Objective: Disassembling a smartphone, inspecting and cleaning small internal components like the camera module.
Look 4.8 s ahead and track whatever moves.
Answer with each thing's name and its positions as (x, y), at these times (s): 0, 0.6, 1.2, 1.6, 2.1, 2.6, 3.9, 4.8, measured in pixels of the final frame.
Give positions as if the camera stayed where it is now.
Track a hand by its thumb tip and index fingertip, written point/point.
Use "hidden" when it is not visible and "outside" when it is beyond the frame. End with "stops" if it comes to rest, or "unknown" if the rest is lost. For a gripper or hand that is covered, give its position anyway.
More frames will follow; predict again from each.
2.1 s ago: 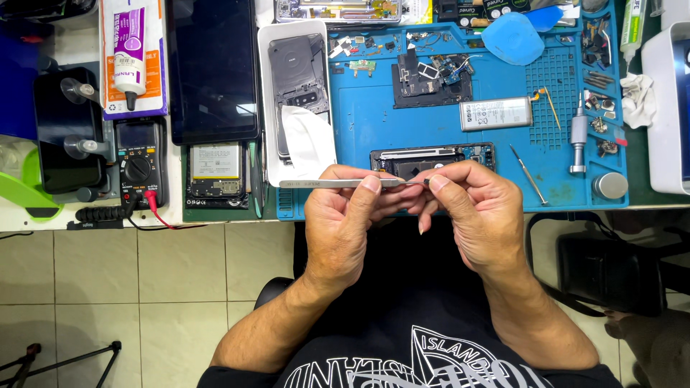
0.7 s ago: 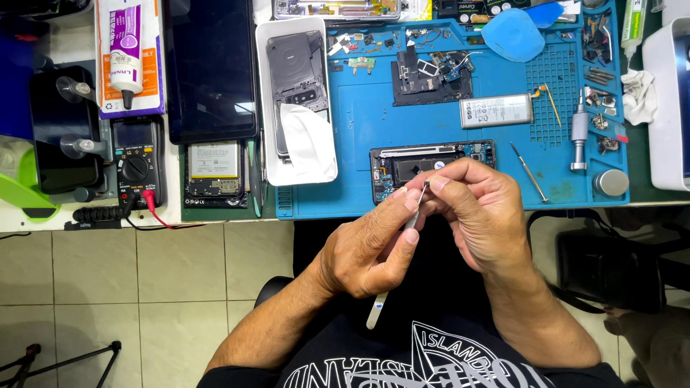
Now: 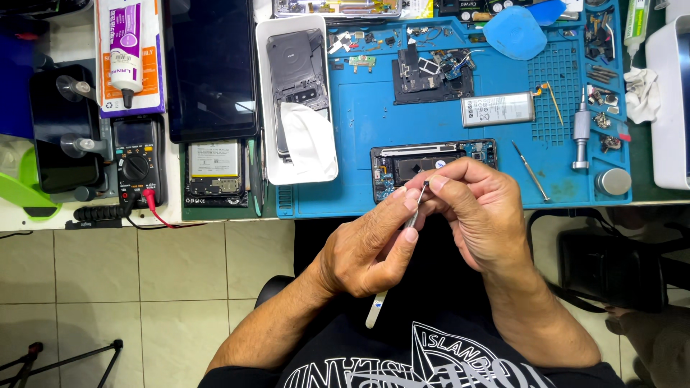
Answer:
metal tweezers: (398, 255) (398, 254) (398, 252) (395, 253) (393, 254) (386, 254) (381, 183) (370, 186)
right hand: (434, 178)/(429, 182) (433, 177)/(426, 182) (430, 175)/(422, 180) (431, 177)/(422, 183) (428, 180)/(422, 186) (421, 178)/(415, 184) (434, 188)/(425, 189) (518, 177)/(512, 179)

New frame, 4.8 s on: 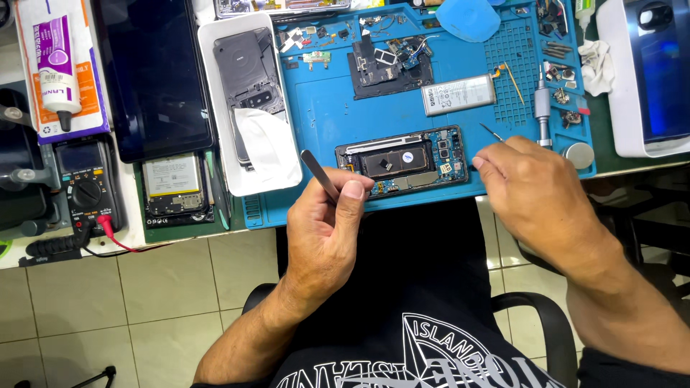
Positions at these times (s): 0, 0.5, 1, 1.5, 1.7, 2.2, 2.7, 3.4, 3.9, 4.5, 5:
metal tweezers: (332, 189) (314, 177) (296, 184) (308, 156) (305, 150) (303, 180) stops
small black camera module: hidden hidden hidden (379, 166) (377, 171) (370, 184) (360, 200) (387, 175) (413, 195) (423, 190) (409, 215)
white cleaning wipe: (265, 142) (265, 142) (265, 142) (265, 142) (265, 142) (264, 149) (275, 156) (352, 191) (376, 207) (381, 193) (377, 181)
left hand: (354, 183)/(368, 184) (330, 180)/(360, 175) (320, 187)/(316, 202) (315, 163)/(310, 145) (308, 159)/(306, 143) (204, 143)/(239, 126) (265, 148)/(251, 144) (340, 178)/(346, 157) (368, 194)/(379, 176) (378, 191)/(378, 171) (362, 188)/(367, 188)
right hand: (485, 162)/(480, 163) (482, 156)/(474, 153) (441, 150)/(445, 151) (380, 168)/(385, 159) (381, 164)/(384, 162) (374, 162)/(382, 167) (361, 199)/(363, 195) (391, 179)/(385, 165) (419, 201)/(410, 193) (431, 189)/(418, 182) (410, 217)/(408, 210)

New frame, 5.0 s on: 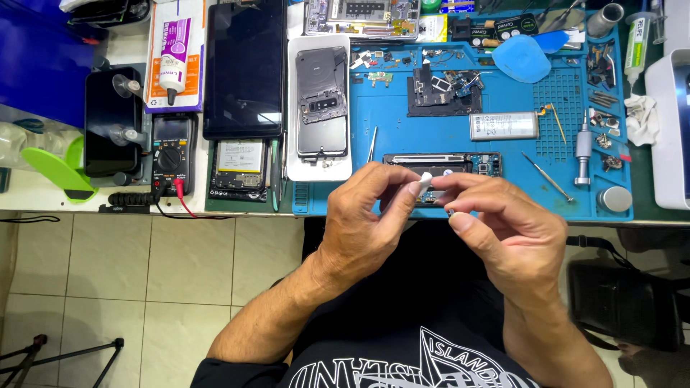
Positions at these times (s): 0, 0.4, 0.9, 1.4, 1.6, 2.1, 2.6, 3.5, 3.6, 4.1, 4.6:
small black camera module: (451, 213) (450, 213) (458, 210) (463, 205) (463, 202) (470, 183) (458, 182) (445, 193) (445, 193) (442, 197) (441, 199)
white cleaning wipe: (424, 184) (425, 189) (429, 193) (431, 187) (423, 210) (437, 184) (442, 185) hidden hidden hidden hidden
left hand: (413, 184)/(417, 185) (426, 197)/(421, 194) (425, 190)/(423, 187) (426, 189)/(429, 182) (426, 184)/(424, 172) (429, 189)/(433, 176) (439, 182)/(436, 180) (439, 184)/(439, 190) (438, 182)/(437, 190) (437, 193)/(435, 192) (437, 199)/(435, 195)
right hand: (452, 215)/(451, 208) (452, 214)/(450, 210) (462, 213)/(458, 205) (468, 208)/(460, 198) (466, 205)/(460, 198) (476, 187)/(465, 180) (465, 183)/(455, 181) (451, 187)/(450, 178) (449, 188)/(449, 177) (444, 197)/(444, 189) (439, 198)/(441, 193)

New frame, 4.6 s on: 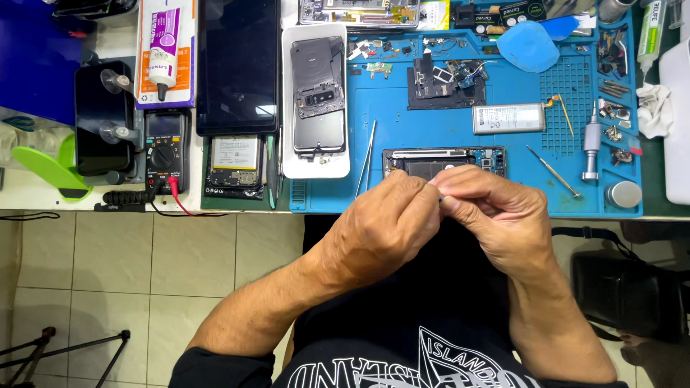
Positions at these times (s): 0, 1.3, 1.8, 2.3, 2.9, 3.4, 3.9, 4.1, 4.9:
small black camera module: (442, 197) (438, 197) (437, 198) (449, 190) (456, 174) (525, 166) (570, 153) (567, 147) (532, 127)
white cleaning wipe: hidden hidden hidden (410, 231) (280, 119) (216, 76) (259, 101) (279, 126) (302, 159)
left hand: (438, 198)/(435, 193) (433, 194)/(433, 194) (432, 197)/(426, 202) (419, 200)/(420, 198) (267, 86)/(266, 88) (186, 44)/(182, 31) (236, 85)/(234, 84) (257, 118)/(251, 116) (282, 156)/(276, 151)
right hand: (440, 196)/(442, 191) (434, 196)/(435, 192) (432, 199)/(435, 192) (449, 184)/(442, 189) (461, 176)/(452, 175) (523, 168)/(514, 166) (579, 152)/(574, 149) (578, 147)/(574, 145) (547, 123)/(554, 118)

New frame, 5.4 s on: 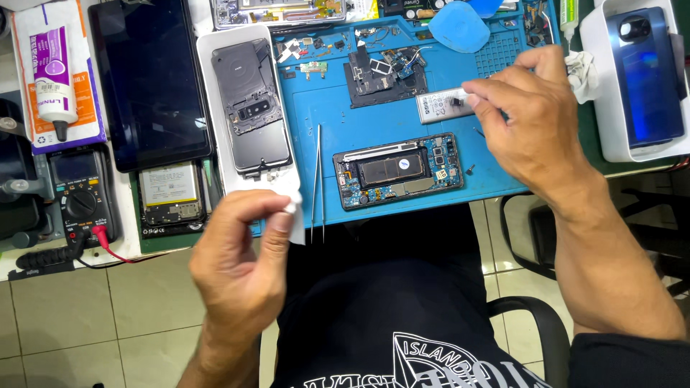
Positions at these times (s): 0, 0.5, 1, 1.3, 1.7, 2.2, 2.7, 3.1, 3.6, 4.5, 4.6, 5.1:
white cleaning wipe: (295, 221) (446, 226) (458, 214) (458, 222) (449, 249) (449, 221) (445, 236) (445, 239) (458, 230) (436, 248) (440, 252) (439, 242)
left hand: (277, 207)/(275, 199) (444, 219)/(451, 203) (453, 216)/(452, 182) (450, 218)/(453, 194) (454, 230)/(466, 213) (444, 224)/(442, 225) (444, 230)/(441, 239) (429, 226)/(438, 199) (428, 224)/(446, 212) (427, 239)/(429, 205) (430, 242)/(429, 203) (422, 236)/(425, 205)
right hand: (466, 99)/(462, 87) (452, 241)/(444, 207) (474, 209)/(457, 208) (475, 211)/(458, 214) (460, 218)/(447, 233) (463, 218)/(464, 194) (453, 235)/(451, 225) (455, 226)/(451, 216) (478, 203)/(474, 191) (469, 249)/(467, 219) (446, 261)/(445, 236) (442, 242)/(442, 232)

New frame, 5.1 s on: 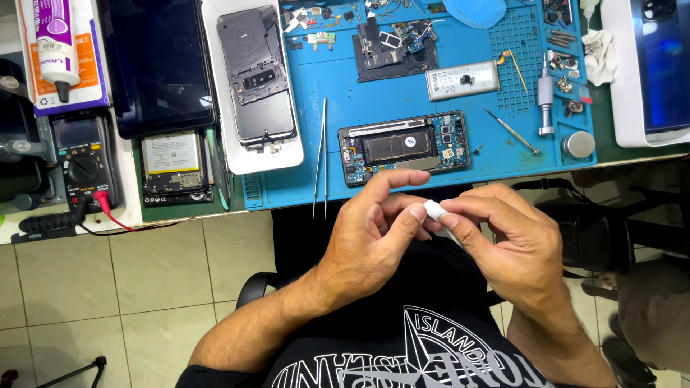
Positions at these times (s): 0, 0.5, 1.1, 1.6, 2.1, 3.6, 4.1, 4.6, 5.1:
white cleaning wipe: (440, 217) (443, 215) (440, 204) (442, 200) (448, 198) hidden hidden hidden hidden
thin silver screwdriver: (510, 129) (510, 129) (510, 129) (510, 129) (510, 129) (517, 124) (502, 118) stops
left hand: (423, 209)/(428, 179) (440, 218)/(445, 205) (442, 220)/(442, 208) (440, 203)/(441, 194) (445, 200)/(449, 194) (445, 114)/(442, 122) (455, 114)/(442, 125) (443, 115)/(449, 123) (444, 115)/(451, 122)
right hand: (444, 217)/(444, 207) (448, 218)/(450, 208) (453, 204)/(445, 205) (451, 201)/(442, 200) (456, 198)/(448, 201) (504, 127)/(499, 118) (491, 115)/(491, 110) (482, 111)/(486, 108) (488, 109)/(489, 110)

